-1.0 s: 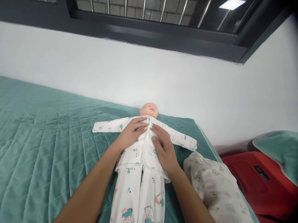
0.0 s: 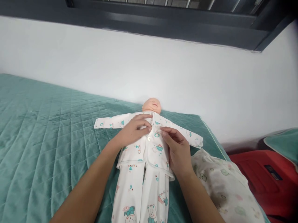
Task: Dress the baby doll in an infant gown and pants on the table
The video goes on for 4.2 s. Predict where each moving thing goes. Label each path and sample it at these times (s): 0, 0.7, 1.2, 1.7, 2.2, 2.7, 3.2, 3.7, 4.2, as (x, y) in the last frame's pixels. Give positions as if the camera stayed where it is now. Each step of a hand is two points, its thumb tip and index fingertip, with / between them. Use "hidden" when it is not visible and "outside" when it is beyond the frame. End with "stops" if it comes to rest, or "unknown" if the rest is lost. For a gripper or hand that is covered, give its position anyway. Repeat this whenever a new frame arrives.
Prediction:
left hand: (151, 128)/(152, 131) (147, 141)/(152, 139) (148, 140)/(150, 139) (148, 140)/(151, 139) (148, 143)/(149, 140) (147, 141)/(147, 142) (148, 142)/(148, 142) (150, 144)/(151, 141) (139, 114)/(140, 117)
right hand: (163, 132)/(163, 130) (156, 138)/(154, 140) (154, 142)/(150, 141) (154, 142)/(149, 139) (154, 142)/(149, 142) (151, 141)/(152, 144) (153, 141)/(154, 145) (150, 140)/(154, 146) (170, 130)/(171, 137)

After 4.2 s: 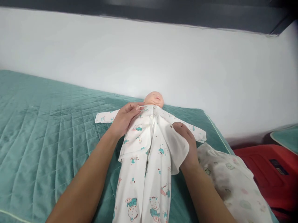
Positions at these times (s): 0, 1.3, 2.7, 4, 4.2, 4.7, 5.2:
white printed baby shirt: (147, 132) (145, 135) (129, 134) (123, 136) (122, 138) (122, 139) (124, 135)
left hand: (141, 107)/(142, 110) (149, 118)/(145, 119) (132, 112)/(134, 109) (127, 118)/(128, 109) (127, 119)/(128, 109) (122, 115)/(125, 109) (115, 112)/(120, 110)
right hand: (173, 124)/(174, 130) (168, 126)/(171, 124) (167, 114)/(164, 111) (184, 129)/(188, 120) (143, 114)/(141, 102) (128, 117)/(129, 114) (132, 113)/(132, 110)

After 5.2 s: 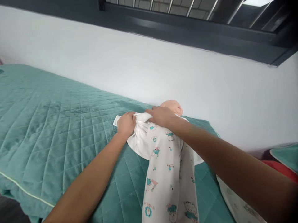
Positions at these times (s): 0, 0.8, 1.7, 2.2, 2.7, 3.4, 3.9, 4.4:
white printed baby shirt: (139, 138) (140, 138) (133, 135) (187, 146) (182, 144) (183, 145) (183, 146) (186, 147)
left hand: (133, 115)/(136, 114) (135, 119)/(136, 115) (129, 120)/(130, 114) (187, 133)/(185, 133) (183, 131)/(184, 128) (186, 125)/(187, 123) (185, 128)/(187, 124) (186, 131)/(186, 126)
right hand: (149, 118)/(148, 115) (150, 118)/(150, 115) (188, 130)/(185, 124) (190, 130)/(188, 129) (196, 131)/(194, 130) (200, 133)/(197, 131) (200, 131)/(199, 132) unknown

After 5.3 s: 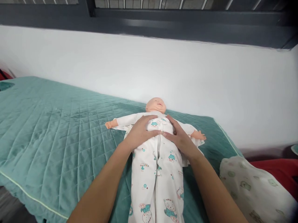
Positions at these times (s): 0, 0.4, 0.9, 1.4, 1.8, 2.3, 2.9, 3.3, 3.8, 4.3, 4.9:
white printed baby pants: (157, 172) (157, 172) (156, 181) (156, 184) (156, 185) (158, 185) (156, 173) (156, 180) (157, 179) (157, 175) (156, 180)
left hand: (161, 131)/(158, 117) (157, 130)/(159, 124) (156, 130)/(155, 129) (144, 141)/(137, 142) (139, 155)/(137, 147) (146, 145)/(142, 140) (146, 139)/(143, 136) (149, 160)/(142, 150) (150, 153)/(144, 147) (149, 160)/(144, 160) (153, 168)/(146, 159)
right hand: (163, 131)/(166, 116) (161, 134)/(165, 126) (160, 133)/(167, 137) (165, 132)/(173, 144) (171, 136)/(178, 149) (176, 150)/(178, 145) (162, 147)/(168, 136) (166, 152)/(170, 152) (169, 160)/(174, 166) (168, 152)/(174, 155) (169, 185)/(174, 190)

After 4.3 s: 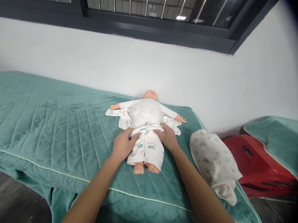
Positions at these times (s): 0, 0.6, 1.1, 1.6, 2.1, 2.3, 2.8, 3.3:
white printed baby pants: (146, 146) (145, 147) (146, 144) (144, 146) (144, 156) (145, 167) (148, 212) (173, 186)
left hand: (139, 132)/(136, 135) (142, 137)/(137, 133) (141, 143)/(137, 141) (140, 147)/(137, 140) (141, 172)/(139, 153) (134, 180)/(140, 168) outside/(125, 207) unknown
right hand: (154, 129)/(158, 131) (153, 145)/(157, 150) (154, 135)/(154, 135) (146, 172)/(151, 155) (150, 168)/(156, 166) (157, 185)/(159, 182) outside unknown

